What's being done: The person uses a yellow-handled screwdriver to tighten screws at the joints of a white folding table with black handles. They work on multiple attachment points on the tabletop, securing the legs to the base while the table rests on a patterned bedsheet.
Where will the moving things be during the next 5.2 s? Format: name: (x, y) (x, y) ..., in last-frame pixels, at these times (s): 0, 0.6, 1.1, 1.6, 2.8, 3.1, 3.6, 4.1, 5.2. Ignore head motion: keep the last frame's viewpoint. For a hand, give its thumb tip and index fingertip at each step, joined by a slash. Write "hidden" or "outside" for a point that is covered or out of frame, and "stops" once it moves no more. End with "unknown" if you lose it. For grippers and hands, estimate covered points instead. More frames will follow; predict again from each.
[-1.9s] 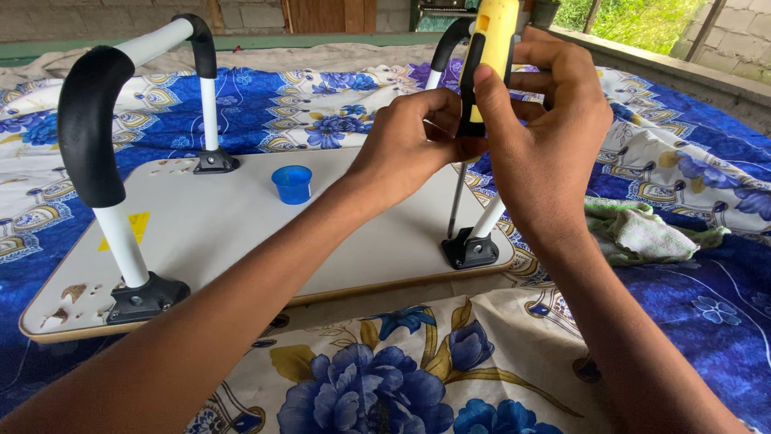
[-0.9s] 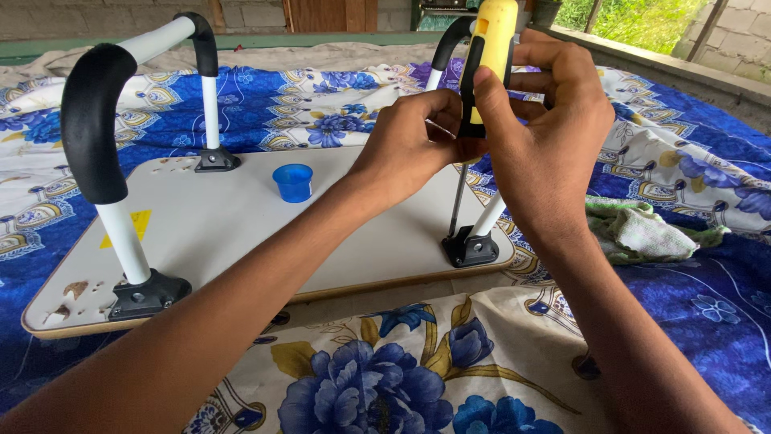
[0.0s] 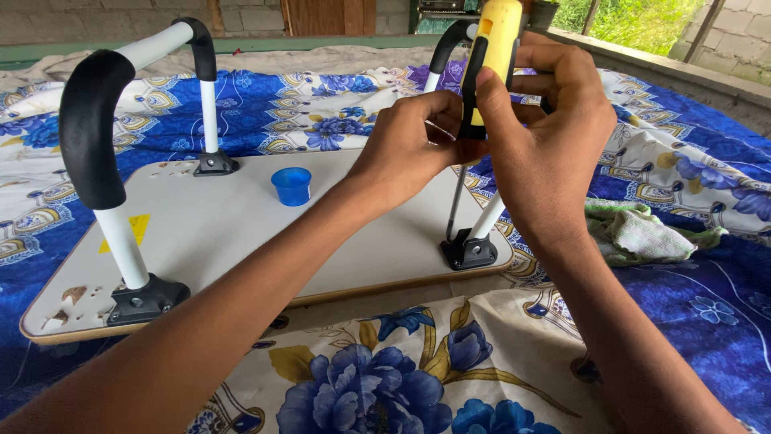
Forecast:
yellow and black screwdriver: (478, 115) (449, 89) (337, 54) (281, 59) (277, 65) (278, 60) (278, 58) (287, 55) (479, 97)
small metal screw: hidden (416, 216) (337, 162) (291, 166) (312, 179) (308, 176) (306, 172) hidden hidden
left hand: (485, 151)/(465, 133) (458, 129)/(443, 106) (349, 61)/(339, 35) (296, 76)/(283, 55) (294, 80)/(279, 68) (293, 76)/(277, 62) (294, 69)/(276, 56) (305, 67)/(286, 53) (495, 126)/(481, 111)
right hand: (487, 70)/(512, 56) (497, 55)/(522, 44) (491, 60)/(515, 54) (486, 62)/(510, 55) (408, 143)/(406, 139) (342, 166)/(352, 155) (305, 178)/(316, 171) (316, 169)/(320, 161) (498, 38)/(484, 51)

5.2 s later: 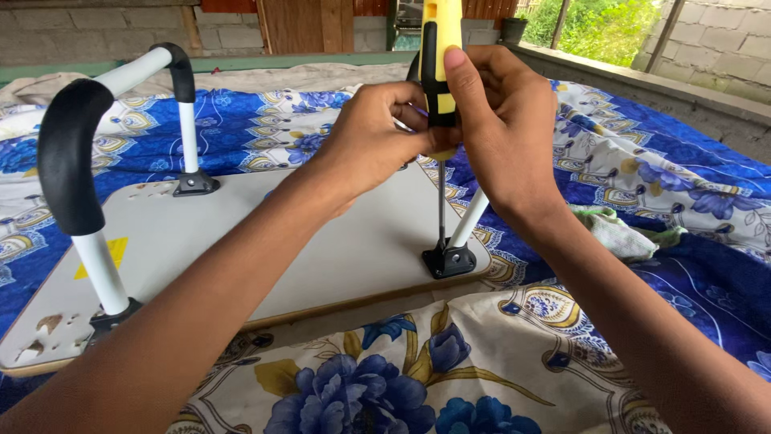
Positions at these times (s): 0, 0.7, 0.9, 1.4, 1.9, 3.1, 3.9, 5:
yellow and black screwdriver: (442, 111) (454, 137) (451, 151) (454, 154) (454, 153) (463, 156) stops
left hand: (459, 138)/(446, 124) (461, 172)/(443, 155) (458, 180)/(445, 165) (462, 185)/(448, 170) (462, 183)/(451, 172) (467, 185)/(459, 178) (465, 187)/(461, 177) (465, 187)/(465, 175)
right hand: (454, 58)/(445, 69) (452, 89)/(457, 95) (449, 95)/(458, 91) (449, 94)/(460, 87) (446, 95)/(464, 90) (454, 99)/(486, 94) stops

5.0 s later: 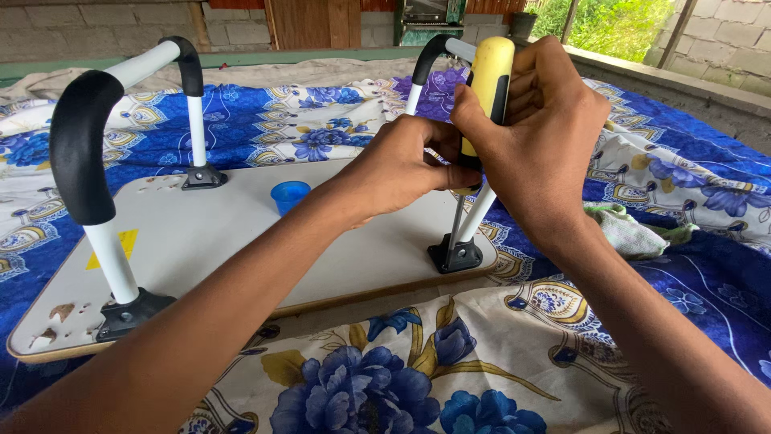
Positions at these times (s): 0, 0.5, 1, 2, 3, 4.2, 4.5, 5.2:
yellow and black screwdriver: (473, 151) (472, 152) (458, 153) (460, 151) (464, 150) (463, 149) stops
left hand: (473, 182)/(473, 171) (473, 183)/(471, 172) (465, 185)/(454, 177) (476, 168)/(452, 151) (469, 175)/(467, 163) (472, 186)/(467, 169) (477, 189)/(448, 178) (473, 181)/(436, 172)
right hand: (464, 90)/(501, 90) (464, 93)/(500, 89) (430, 94)/(485, 91) (423, 82)/(481, 48) (443, 77)/(495, 55) (443, 85)/(506, 38) (435, 91)/(505, 29) (433, 86)/(499, 43)

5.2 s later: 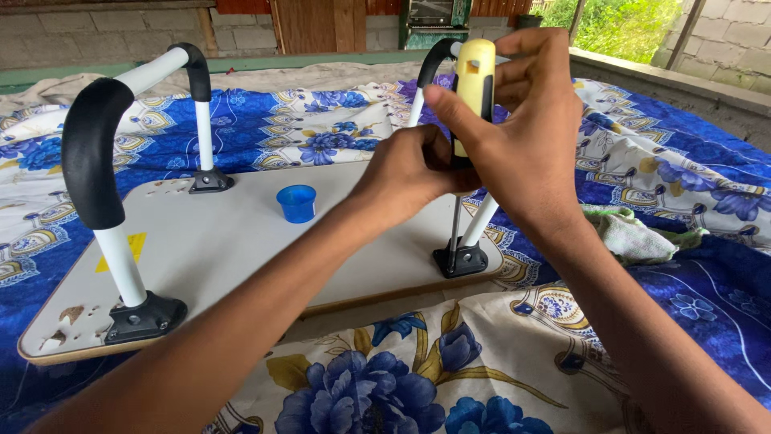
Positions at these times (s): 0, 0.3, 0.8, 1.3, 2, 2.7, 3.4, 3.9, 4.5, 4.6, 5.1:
left hand: (478, 185)/(441, 176) (474, 179)/(470, 168) (483, 195)/(458, 177) (480, 176)/(480, 167) (473, 176)/(470, 173) (471, 178)/(457, 164) (478, 186)/(456, 171) (480, 183)/(468, 175) (471, 180)/(462, 173) (475, 185)/(454, 173) (472, 181)/(454, 176)
right hand: (438, 92)/(505, 49) (445, 86)/(502, 46) (449, 78)/(509, 55) (457, 67)/(489, 68) (456, 79)/(481, 78) (444, 88)/(492, 64) (455, 78)/(514, 43) (473, 73)/(496, 53) (467, 87)/(493, 64) (455, 89)/(492, 63) (462, 93)/(500, 65)

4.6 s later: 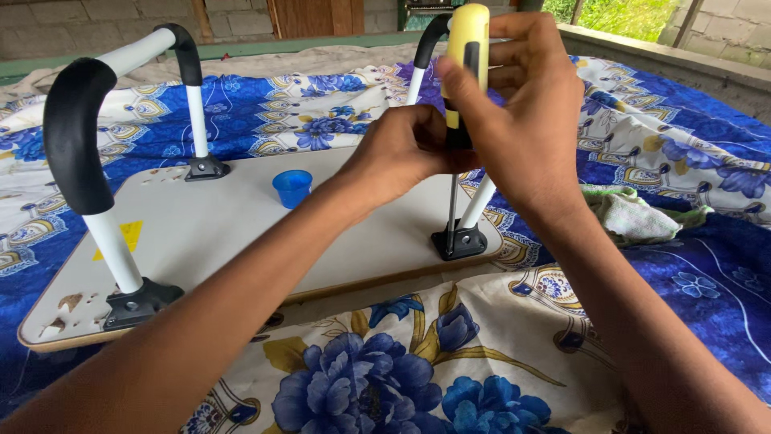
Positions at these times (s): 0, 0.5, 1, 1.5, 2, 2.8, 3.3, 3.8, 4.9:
left hand: (472, 164)/(451, 153) (469, 161)/(451, 156) (463, 157)/(465, 151) (467, 163)/(467, 149) (468, 167)/(463, 152) (465, 151)/(459, 146) (468, 157)/(461, 148) (468, 160)/(460, 150) (467, 154)/(437, 139)
right hand: (448, 61)/(487, 32) (456, 65)/(495, 34) (459, 73)/(501, 34) (456, 70)/(502, 33) (446, 73)/(492, 39) (456, 78)/(497, 51) (455, 79)/(498, 42) (452, 75)/(499, 35) (447, 79)/(506, 34)

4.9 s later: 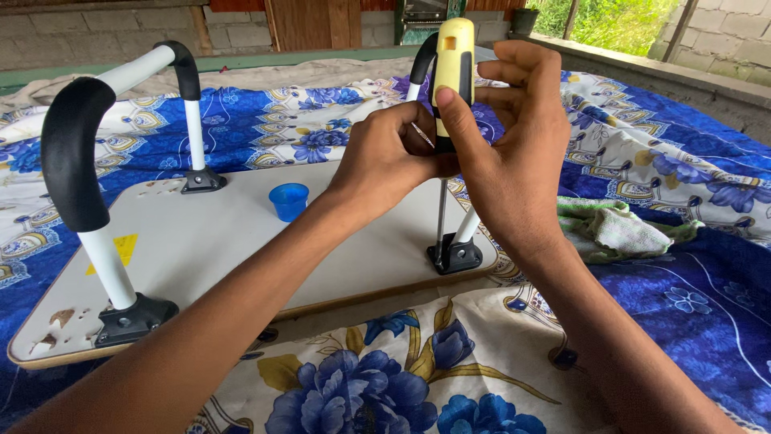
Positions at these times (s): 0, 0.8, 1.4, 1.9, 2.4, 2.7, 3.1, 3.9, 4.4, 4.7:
yellow and black screwdriver: (447, 140) (393, 77) (264, 47) (259, 55) (258, 57) (256, 55) (253, 55) (343, 72) (389, 101) (385, 101)
small metal screw: hidden (401, 222) (274, 162) (272, 175) (280, 173) hidden hidden hidden hidden hidden
left hand: (463, 167)/(433, 152) (412, 105)/(385, 95) (281, 69)/(251, 51) (278, 73)/(243, 61) (279, 72)/(242, 60) (275, 70)/(242, 58) (274, 71)/(239, 60) (362, 102)/(348, 88) (403, 131)/(390, 114) (399, 130)/(385, 109)
right hand: (443, 96)/(499, 54) (433, 119)/(449, 107) (351, 211)/(358, 205) (278, 189)/(293, 168) (275, 181)/(286, 179) (280, 180)/(285, 179) (286, 178)/(289, 180) (332, 33)/(359, 33) (369, 45)/(393, 46) outside/(483, 8)

